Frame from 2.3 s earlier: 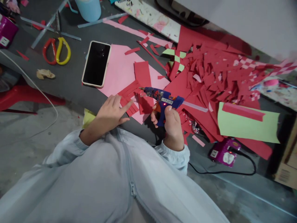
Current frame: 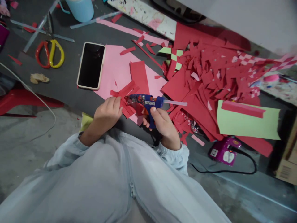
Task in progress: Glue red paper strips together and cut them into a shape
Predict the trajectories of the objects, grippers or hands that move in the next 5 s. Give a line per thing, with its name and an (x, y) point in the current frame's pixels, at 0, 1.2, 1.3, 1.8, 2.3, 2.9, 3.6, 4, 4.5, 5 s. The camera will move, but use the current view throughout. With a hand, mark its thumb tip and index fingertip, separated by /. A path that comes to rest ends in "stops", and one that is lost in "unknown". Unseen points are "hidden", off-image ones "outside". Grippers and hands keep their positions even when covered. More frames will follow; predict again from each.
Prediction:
blue hot glue gun: (148, 102) (141, 100) (141, 100) (142, 100) (143, 101) (140, 100) (164, 93) (173, 92) (169, 93) (168, 94)
right hand: (150, 107)/(142, 117) (142, 107)/(140, 120) (142, 107)/(140, 121) (143, 106)/(141, 120) (144, 106)/(141, 119) (142, 106)/(140, 120) (166, 99)/(152, 111) (176, 97)/(159, 105) (172, 100)/(156, 106) (171, 100)/(156, 107)

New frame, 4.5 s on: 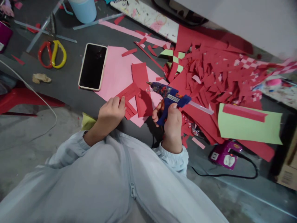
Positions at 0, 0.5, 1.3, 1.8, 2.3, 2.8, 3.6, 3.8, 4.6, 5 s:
blue hot glue gun: (171, 95) (170, 96) (168, 96) (168, 97) (167, 97) (167, 98) (147, 97) (153, 97) (139, 98) (139, 98)
left hand: (123, 107)/(124, 98) (123, 108)/(125, 101) (127, 109)/(128, 96) (128, 110)/(127, 96) (128, 110)/(126, 97) (125, 109)/(121, 95) (123, 107)/(123, 100) (124, 107)/(124, 97) (122, 106)/(120, 99) (122, 105)/(120, 100)
right hand: (173, 102)/(157, 108) (173, 102)/(157, 109) (172, 103)/(155, 110) (171, 103)/(155, 110) (170, 104)/(155, 109) (170, 104)/(154, 112) (149, 102)/(142, 118) (156, 102)/(147, 116) (140, 102)/(138, 118) (140, 103)/(139, 121)

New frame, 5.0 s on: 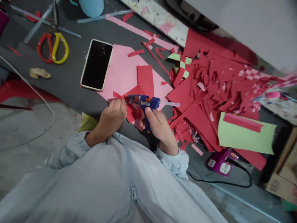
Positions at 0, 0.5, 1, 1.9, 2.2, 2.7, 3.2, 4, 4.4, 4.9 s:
blue hot glue gun: (144, 102) (143, 100) (145, 101) (182, 95) (180, 96) (179, 96) (178, 96) (179, 97) (180, 97) (181, 98)
left hand: (125, 108)/(123, 102) (121, 108)/(122, 102) (121, 108)/(122, 102) (122, 105)/(124, 98) (122, 104)/(124, 98) (122, 105)/(124, 97) (120, 105)/(124, 95) (121, 105)/(123, 94) (125, 106)/(136, 98) (126, 106)/(135, 96)
right hand: (145, 108)/(142, 126) (146, 107)/(141, 124) (146, 106)/(142, 122) (187, 101)/(164, 107) (185, 102)/(162, 107) (183, 103)/(161, 108) (182, 104)/(159, 109) (183, 105)/(160, 108) (185, 105)/(161, 108) (187, 105)/(162, 108)

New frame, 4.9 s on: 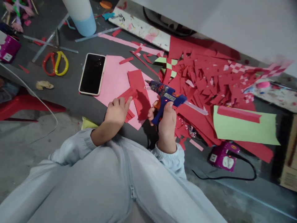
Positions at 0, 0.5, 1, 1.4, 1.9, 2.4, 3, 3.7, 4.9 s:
L-shaped bunch of red paper strips: (125, 100) (126, 99) (125, 101) (125, 101) (125, 101) (125, 101) (125, 102) (124, 103) (115, 89)
left hand: (122, 107)/(130, 98) (122, 105)/(130, 94) (120, 110)/(124, 100) (120, 110)/(124, 100) (120, 110)/(125, 101) (119, 110)/(125, 100) (120, 110)/(124, 100) (115, 109)/(121, 102) (107, 93)/(109, 94)

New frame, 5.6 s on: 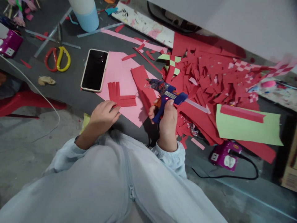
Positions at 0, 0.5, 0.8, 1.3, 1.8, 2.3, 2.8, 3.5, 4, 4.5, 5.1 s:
blue hot glue gun: (168, 93) (166, 93) (166, 93) (166, 93) (166, 93) (166, 93) (166, 93) (141, 101) (152, 94) (137, 85) (136, 80)
left hand: (118, 113)/(119, 110) (120, 113)/(122, 106) (122, 109)/(121, 102) (122, 109)/(123, 99) (120, 108)/(121, 101) (119, 108)/(119, 96) (119, 106)/(120, 99) (114, 104)/(117, 95) (113, 105)/(118, 95) (112, 107)/(118, 98) (111, 108)/(118, 99)
right hand: (172, 98)/(153, 104) (170, 98)/(152, 103) (170, 98)/(152, 106) (170, 99)/(151, 105) (169, 98)/(152, 105) (168, 99)/(152, 104) (170, 99)/(151, 105) (142, 106)/(138, 122) (147, 102)/(142, 107) (121, 98)/(124, 99) (123, 91)/(126, 90)

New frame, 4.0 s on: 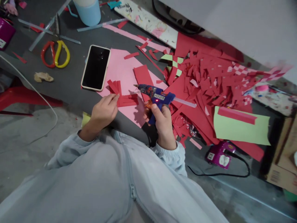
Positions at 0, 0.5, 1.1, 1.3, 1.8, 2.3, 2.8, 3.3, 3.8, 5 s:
blue hot glue gun: (156, 95) (141, 85) (139, 80) (138, 85) (147, 84) (156, 89) (161, 93) stops
left hand: (115, 104)/(119, 95) (113, 107)/(120, 97) (113, 108)/(120, 98) (113, 107)/(119, 98) (120, 106)/(123, 99) (123, 107)/(121, 96) (124, 107)/(123, 96) (125, 107)/(127, 97) (125, 108)/(122, 96) (123, 107)/(124, 96)
right hand: (151, 103)/(144, 108) (124, 98)/(127, 99) (126, 91)/(129, 90) (127, 95)/(127, 95) (134, 93)/(134, 94) (140, 97)/(141, 99) (146, 101)/(144, 101) (147, 102)/(146, 103) stops

